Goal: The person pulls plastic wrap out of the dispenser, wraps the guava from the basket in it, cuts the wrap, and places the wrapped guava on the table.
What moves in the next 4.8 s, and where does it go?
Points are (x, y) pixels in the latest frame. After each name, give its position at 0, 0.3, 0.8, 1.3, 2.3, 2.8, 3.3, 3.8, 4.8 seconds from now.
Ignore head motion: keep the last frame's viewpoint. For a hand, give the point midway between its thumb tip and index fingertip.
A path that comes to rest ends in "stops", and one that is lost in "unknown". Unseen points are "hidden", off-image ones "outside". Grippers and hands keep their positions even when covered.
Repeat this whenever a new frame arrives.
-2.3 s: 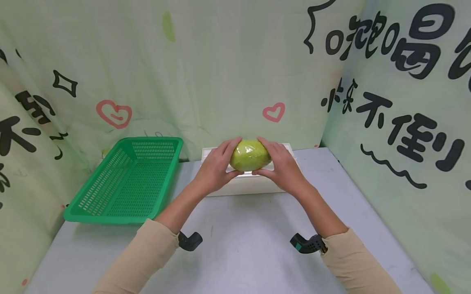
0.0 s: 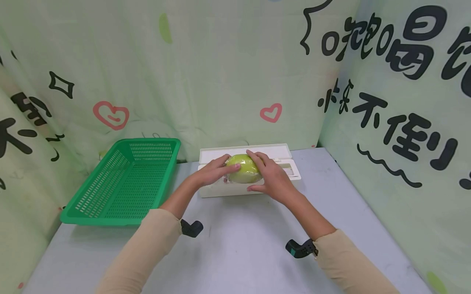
green guava: (244, 168) (243, 170) (244, 169) (245, 169) (245, 169) (244, 167) (245, 164) (244, 161) (244, 156)
clear plastic wrap: (244, 170) (244, 171) (244, 171) (245, 171) (245, 171) (244, 170) (245, 167) (244, 164) (244, 160)
left hand: (245, 165) (244, 167) (246, 164) (245, 168) (245, 169) (243, 167) (241, 165) (240, 161) (239, 157)
right hand: (254, 170) (253, 170) (254, 170) (252, 169) (258, 170) (258, 168) (259, 164) (259, 161) (259, 156)

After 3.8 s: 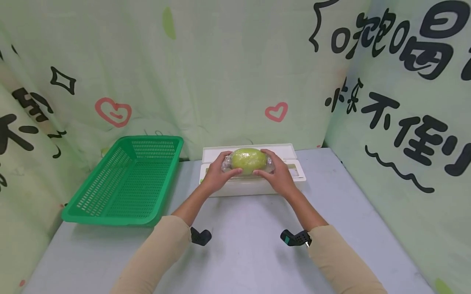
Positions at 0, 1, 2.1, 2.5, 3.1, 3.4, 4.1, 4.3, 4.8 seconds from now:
right hand: (263, 161) (263, 156) (264, 153) (265, 153) (263, 151) (262, 159) stops

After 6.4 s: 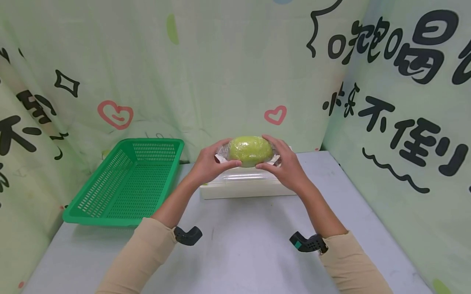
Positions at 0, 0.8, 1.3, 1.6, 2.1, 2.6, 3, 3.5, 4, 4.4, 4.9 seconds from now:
green guava: (250, 151) (251, 156) (251, 160) (251, 161) (251, 163) (250, 162) (250, 162) (248, 164) stops
clear plastic wrap: (249, 158) (249, 162) (249, 165) (249, 166) (250, 166) (250, 166) (250, 166) (248, 167) stops
left hand: (244, 152) (243, 160) (244, 154) (246, 158) (250, 164) (249, 163) (249, 163) (248, 163) (246, 162) stops
right hand: (265, 151) (265, 153) (266, 154) (267, 153) (267, 155) (264, 158) (262, 164) (260, 167) stops

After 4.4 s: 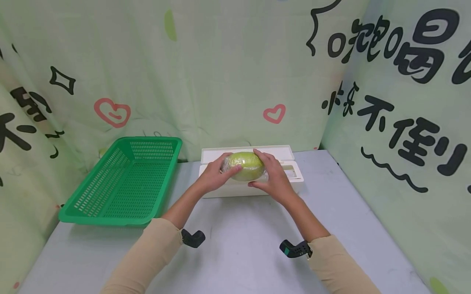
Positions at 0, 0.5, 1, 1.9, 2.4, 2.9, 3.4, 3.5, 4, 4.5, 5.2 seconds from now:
green guava: (246, 166) (246, 165) (246, 168) (246, 167) (246, 164) (246, 160) stops
right hand: (257, 167) (257, 166) (257, 167) (260, 169) (261, 165) (261, 161) (262, 157) (262, 156) (264, 153) (266, 153) (261, 153)

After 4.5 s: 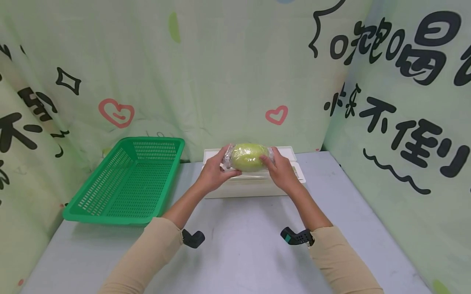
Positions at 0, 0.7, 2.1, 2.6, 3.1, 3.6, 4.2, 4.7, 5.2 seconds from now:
green guava: (249, 158) (248, 157) (247, 167) (245, 161) (247, 155) (248, 147) (250, 142) (255, 151) (254, 171)
clear plastic wrap: (249, 162) (247, 161) (246, 170) (245, 166) (247, 161) (248, 155) (250, 153) (253, 162) (252, 174)
left hand: (244, 159) (243, 160) (244, 167) (243, 162) (243, 155) (243, 148) (244, 143) (246, 153) (247, 171)
right hand: (267, 154) (263, 154) (260, 169) (260, 163) (263, 156) (265, 149) (268, 145) (272, 152) (269, 173)

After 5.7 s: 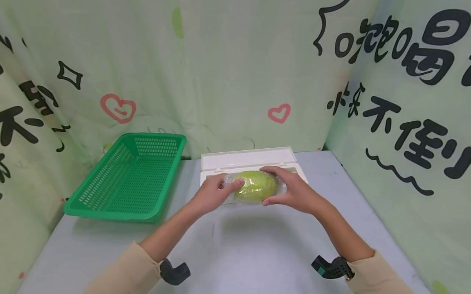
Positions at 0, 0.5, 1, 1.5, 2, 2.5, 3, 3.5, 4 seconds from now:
green guava: (254, 186) (251, 199) (250, 204) (248, 203) (243, 198) (242, 199) (241, 206) stops
clear plastic wrap: (253, 188) (251, 198) (250, 202) (248, 201) (243, 195) (243, 197) (241, 201) stops
left hand: (246, 183) (251, 200) (251, 205) (249, 204) (245, 197) (244, 199) (232, 188) (220, 182) (216, 179)
right hand: (267, 187) (262, 196) (260, 200) (258, 201) (254, 196) (254, 198) (250, 190) (239, 185) (236, 181)

